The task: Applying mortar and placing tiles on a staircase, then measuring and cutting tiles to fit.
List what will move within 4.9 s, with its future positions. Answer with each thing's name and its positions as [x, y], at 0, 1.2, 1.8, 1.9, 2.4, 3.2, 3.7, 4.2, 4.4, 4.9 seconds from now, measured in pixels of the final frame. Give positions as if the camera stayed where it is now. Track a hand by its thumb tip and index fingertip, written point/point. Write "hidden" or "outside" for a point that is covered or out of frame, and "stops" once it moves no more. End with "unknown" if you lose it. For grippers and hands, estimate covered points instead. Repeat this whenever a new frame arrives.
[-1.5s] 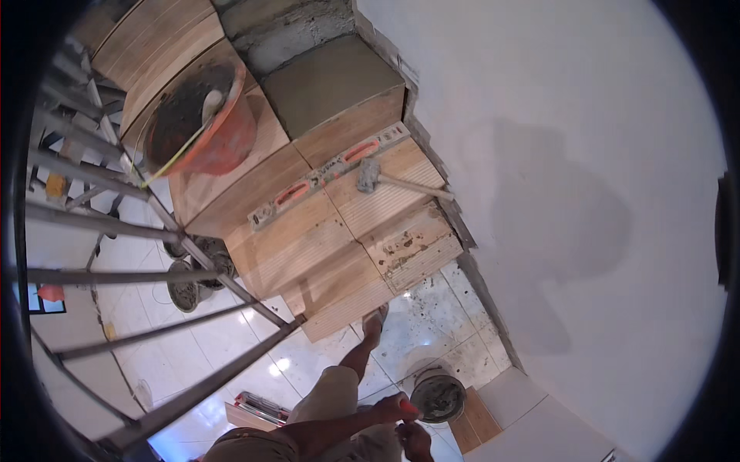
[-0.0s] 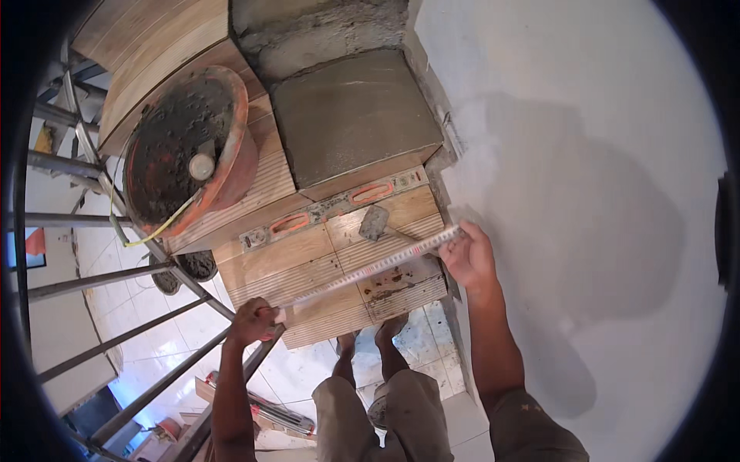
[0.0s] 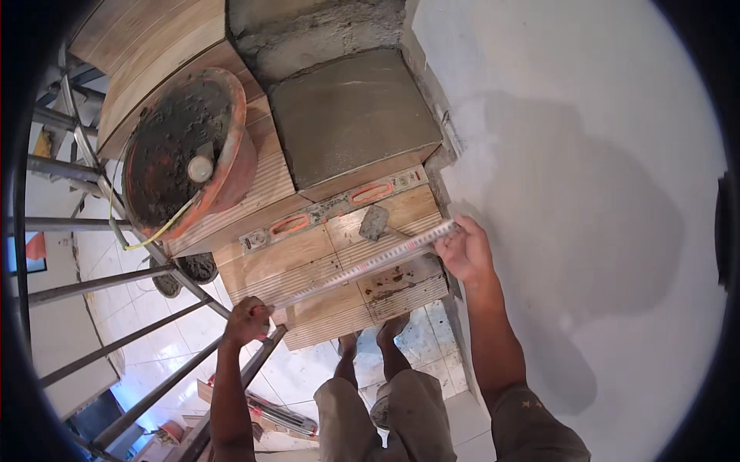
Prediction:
red tape measure: [264, 312] [251, 228] [259, 218] [256, 221] [264, 218] [259, 225] [263, 221] [266, 220] [257, 228] [260, 241]
left hand: [272, 310]/[264, 313] [256, 222]/[249, 221] [260, 217]/[258, 214] [257, 219]/[253, 218] [262, 219]/[254, 216] [260, 220]/[251, 220] [261, 220]/[252, 222] [264, 215]/[258, 217] [252, 219]/[247, 223] [256, 217]/[248, 222]
right hand: [460, 218]/[454, 217] [438, 144]/[431, 148] [444, 144]/[435, 149] [439, 145]/[432, 150] [446, 147]/[437, 151] [441, 146]/[430, 153] [445, 144]/[436, 152] [449, 144]/[442, 150] [432, 145]/[422, 152] [432, 143]/[426, 154]

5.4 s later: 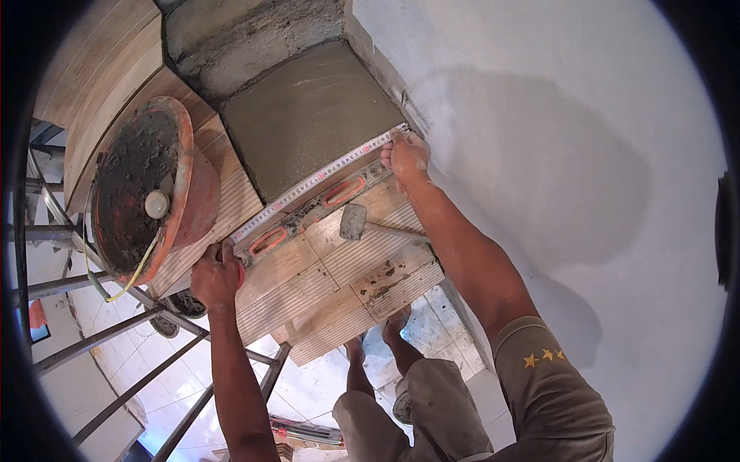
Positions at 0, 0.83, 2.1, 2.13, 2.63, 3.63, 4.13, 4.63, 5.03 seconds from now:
red tape measure: [236, 268] [236, 255] [236, 269] [236, 269] [293, 370] [313, 407] [290, 431] [270, 435] [260, 443]
left hand: [228, 244]/[221, 249] [231, 242]/[224, 249] [227, 243]/[221, 250] [227, 243]/[221, 250] [308, 353]/[307, 355] [333, 397]/[326, 399] [309, 427]/[300, 427] [287, 435]/[276, 434] [277, 444]/[268, 441]
right hand: [393, 130]/[387, 141] [402, 127]/[397, 136] [392, 128]/[389, 143] [392, 128]/[389, 143] [445, 272]/[444, 278] [344, 461]/outside outside/[288, 461] [239, 452]/[242, 448] [224, 450]/[222, 448]

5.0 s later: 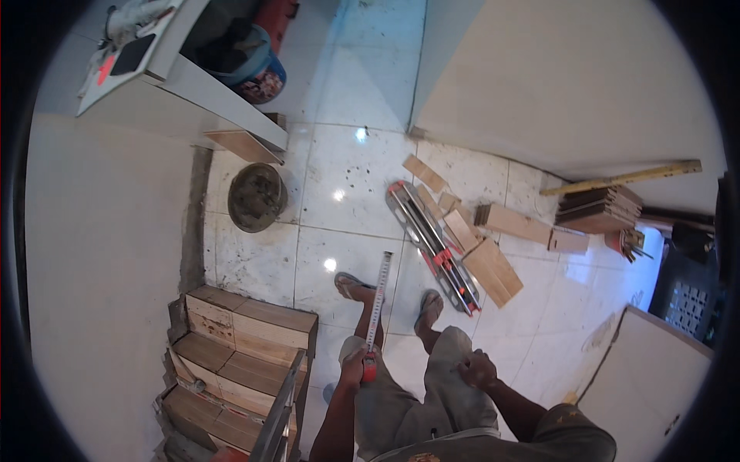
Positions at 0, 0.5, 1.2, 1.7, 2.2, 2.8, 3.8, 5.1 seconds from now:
red tape measure: [368, 370] [384, 277] hidden hidden hidden [301, 266] [326, 294] [325, 288]
ribbed wood-look tile strip: hidden hidden [250, 119] [252, 112] [293, 94] [386, 191] [355, 247] [352, 242]
left hand: [363, 347]/[373, 352] [384, 258]/[388, 265] [340, 191]/[339, 189] [341, 190]/[340, 186] [404, 223]/[401, 228] [304, 251]/[308, 253] [320, 280]/[326, 282] [326, 272]/[331, 278]
right hand: [456, 367]/[465, 362] [434, 192]/[432, 203] [270, 117]/[273, 119] [274, 109]/[277, 109] [324, 88]/[324, 87] [423, 196]/[431, 194] [366, 224]/[374, 217] [362, 223]/[355, 218]

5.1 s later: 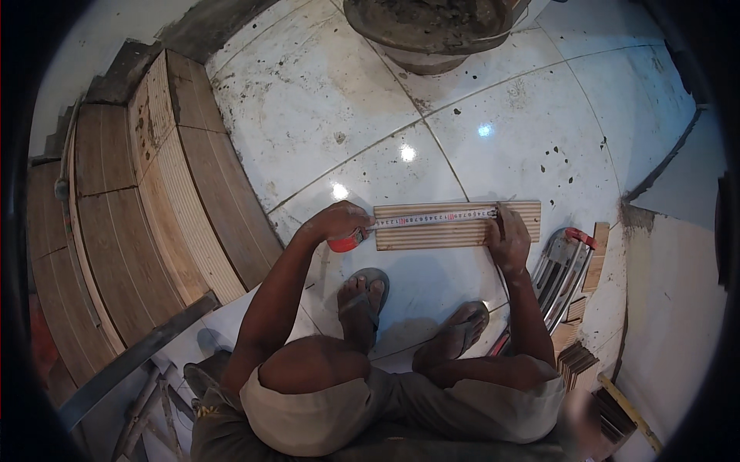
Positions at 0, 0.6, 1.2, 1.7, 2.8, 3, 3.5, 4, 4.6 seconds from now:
small dark pencil: [499, 222] [514, 226] stops
left hand: [373, 222]/[366, 234] [369, 214]/[358, 220] [369, 212]/[358, 217] [366, 210]/[352, 214] stops
right hand: [496, 222]/[500, 206] [511, 220]/[512, 211] stops

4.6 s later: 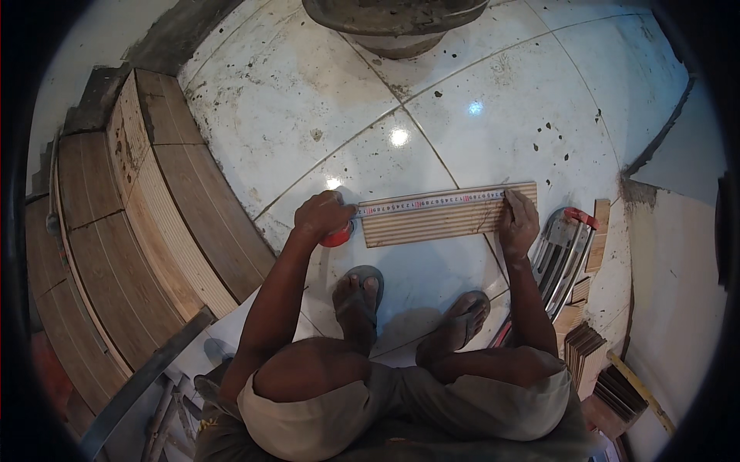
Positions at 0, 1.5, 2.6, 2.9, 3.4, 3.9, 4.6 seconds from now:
red tape measure: [336, 234] [339, 233] [335, 234] [338, 235] [344, 242] [321, 200] [321, 200]
ribbed wood-look tile strip: [447, 216] [447, 216] [447, 216] [447, 216] [447, 216] [461, 208] [445, 229]
left hand: [352, 210]/[338, 211] [356, 207]/[341, 210] [350, 208]/[331, 212] [348, 208]/[330, 211] [368, 232]/[350, 218] [400, 230]/[393, 179] [408, 253]/[422, 222]
right hand: [510, 204]/[509, 191] [515, 201]/[512, 189] [505, 207]/[504, 195] [506, 208]/[507, 196] [439, 223]/[438, 207] [446, 300]/[452, 284] [546, 311]/[545, 304]

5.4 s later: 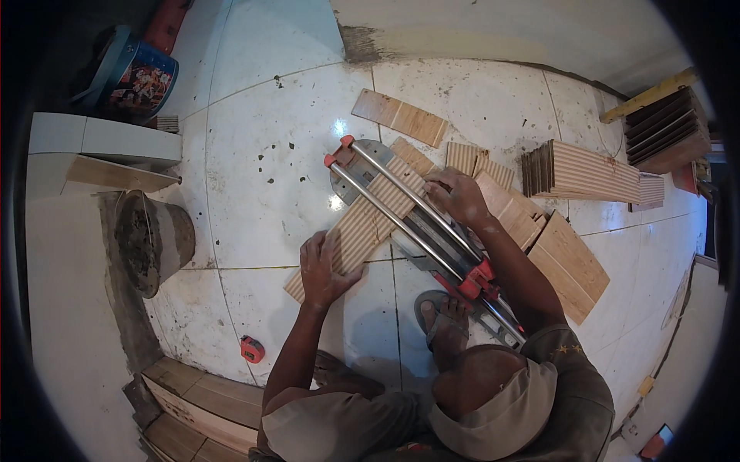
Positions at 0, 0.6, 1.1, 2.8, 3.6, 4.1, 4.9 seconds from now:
left hand: [355, 267]/[337, 232] [368, 259]/[344, 207] [369, 260]/[349, 204] stops
right hand: [429, 187]/[429, 178] [426, 185]/[427, 180] [428, 183]/[427, 178] [428, 181]/[429, 179] [426, 181]/[429, 180] [426, 181]/[429, 173] [541, 335]/[545, 328]

